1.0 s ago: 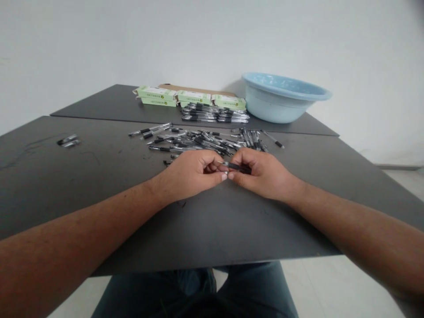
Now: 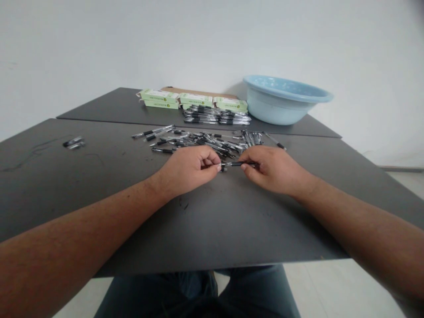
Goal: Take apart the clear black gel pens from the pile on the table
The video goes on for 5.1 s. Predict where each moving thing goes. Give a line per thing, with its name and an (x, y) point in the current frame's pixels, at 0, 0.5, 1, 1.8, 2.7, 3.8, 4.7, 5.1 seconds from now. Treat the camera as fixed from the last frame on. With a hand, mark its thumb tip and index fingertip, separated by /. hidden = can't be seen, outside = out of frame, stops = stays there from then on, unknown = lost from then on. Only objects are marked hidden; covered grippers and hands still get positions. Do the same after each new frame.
right hand: (245, 168)/(240, 164) (241, 171)/(234, 167) (240, 170)/(232, 167) (241, 173)/(236, 167) (238, 174)/(235, 170) (237, 174)/(236, 175) (240, 172)/(235, 171) (239, 171)/(235, 172)

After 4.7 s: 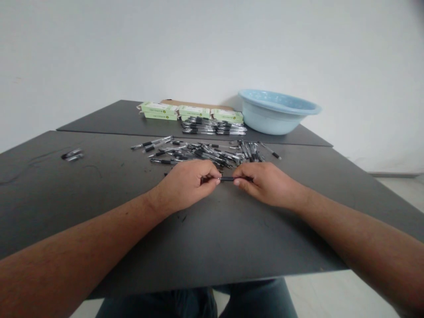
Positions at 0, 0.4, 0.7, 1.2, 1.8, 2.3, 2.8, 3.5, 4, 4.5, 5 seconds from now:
clear black gel pen: (236, 179) (235, 180) (236, 180) (236, 179) (235, 180) (234, 180) (234, 180) (241, 132) (229, 130) hidden hidden
clear black gel pen: hidden hidden hidden hidden hidden hidden hidden hidden hidden (229, 165) (239, 168)
left hand: (215, 180)/(218, 179) (214, 180)/(217, 180) (214, 180)/(217, 180) (214, 181)/(217, 180) (214, 181)/(217, 180) (214, 180)/(217, 179) (215, 181)/(217, 180) (211, 173)/(214, 161) (211, 173)/(215, 167) (221, 181)/(230, 174) (214, 167)/(213, 163)
right hand: (237, 183)/(233, 182) (237, 182)/(233, 182) (237, 183)/(233, 183) (236, 184)/(232, 180) (235, 184)/(232, 180) (235, 184)/(231, 181) (234, 184)/(230, 183) (241, 138)/(241, 137) (232, 136)/(235, 136) (229, 179)/(234, 181) (243, 168)/(240, 177)

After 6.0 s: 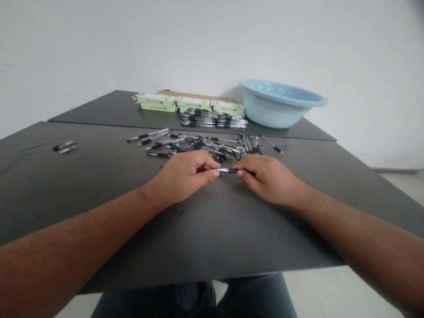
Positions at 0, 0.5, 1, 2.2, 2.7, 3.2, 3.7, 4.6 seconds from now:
clear black gel pen: (237, 171) (237, 171) (234, 167) (233, 168) (230, 170) (226, 170) (225, 171) (228, 175)
right hand: (240, 173)/(230, 171) (239, 173)/(229, 172) (241, 176)/(231, 165) (239, 172)/(236, 171) (238, 173)/(235, 169) (236, 175)/(231, 176) (235, 177)/(232, 177) (235, 181)/(231, 182)

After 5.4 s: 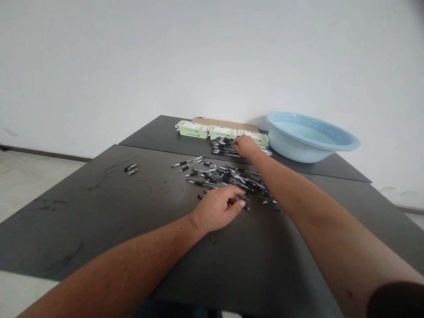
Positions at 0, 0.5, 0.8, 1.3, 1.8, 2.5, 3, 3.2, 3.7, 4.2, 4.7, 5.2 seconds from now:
clear black gel pen: hidden hidden hidden hidden hidden hidden (290, 175) (301, 170) (301, 173) (293, 163) hidden hidden
thin black ink refill: hidden hidden hidden hidden hidden hidden hidden hidden hidden hidden (271, 166) (293, 163)
left hand: (243, 203)/(244, 196) (244, 205)/(245, 205) stops
right hand: (233, 146)/(233, 143) (243, 147)/(241, 144) (280, 163)/(275, 159) (293, 178)/(287, 174) (283, 182)/(276, 176) (282, 189)/(280, 184) (293, 183)/(288, 180) (304, 178)/(300, 167) (301, 182)/(296, 178) (289, 169)/(288, 168) (278, 169)/(277, 168) (299, 168)/(299, 168)

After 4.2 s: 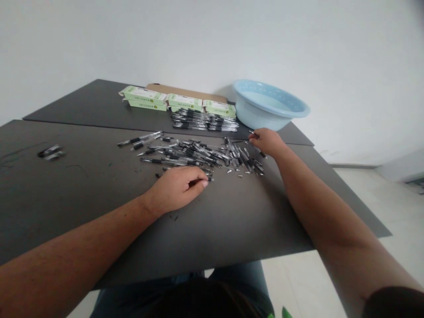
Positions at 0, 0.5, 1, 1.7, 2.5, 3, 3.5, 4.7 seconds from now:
clear black gel pen: (256, 135) hidden hidden (239, 162) (228, 173) (242, 160) (259, 150) (254, 152)
thin black ink refill: hidden (237, 139) (255, 135) (235, 148) (229, 167) hidden hidden hidden
left hand: (205, 183)/(207, 182) (205, 182)/(206, 182) (205, 183)/(206, 182) (206, 179)/(210, 170) (208, 181)/(207, 179) (189, 161)/(189, 159) stops
right hand: (252, 141)/(251, 141) (243, 142)/(242, 141) (261, 139)/(261, 139) (224, 170)/(226, 169) (215, 182)/(215, 179) (241, 164)/(235, 164) (257, 145)/(252, 147) (254, 148)/(252, 150)

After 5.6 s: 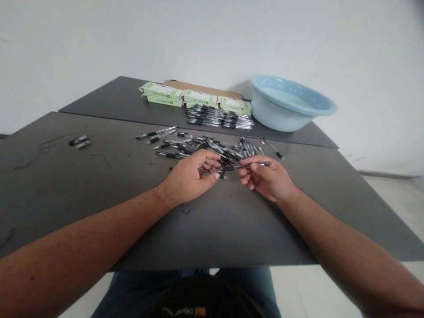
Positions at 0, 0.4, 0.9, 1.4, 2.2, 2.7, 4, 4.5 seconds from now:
clear black gel pen: (246, 166) (244, 167) (238, 173) (235, 176) (238, 179) stops
left hand: (218, 176)/(219, 160) (214, 172)/(215, 174) (212, 173)/(213, 174) (213, 174)/(214, 175) (214, 177)/(215, 178) stops
right hand: (250, 166)/(243, 163) (247, 168)/(240, 165) (243, 175)/(240, 177) (240, 180)/(238, 174) (239, 180)/(238, 182) (238, 181)/(237, 184) (236, 183)/(235, 183) (236, 183)/(238, 186)

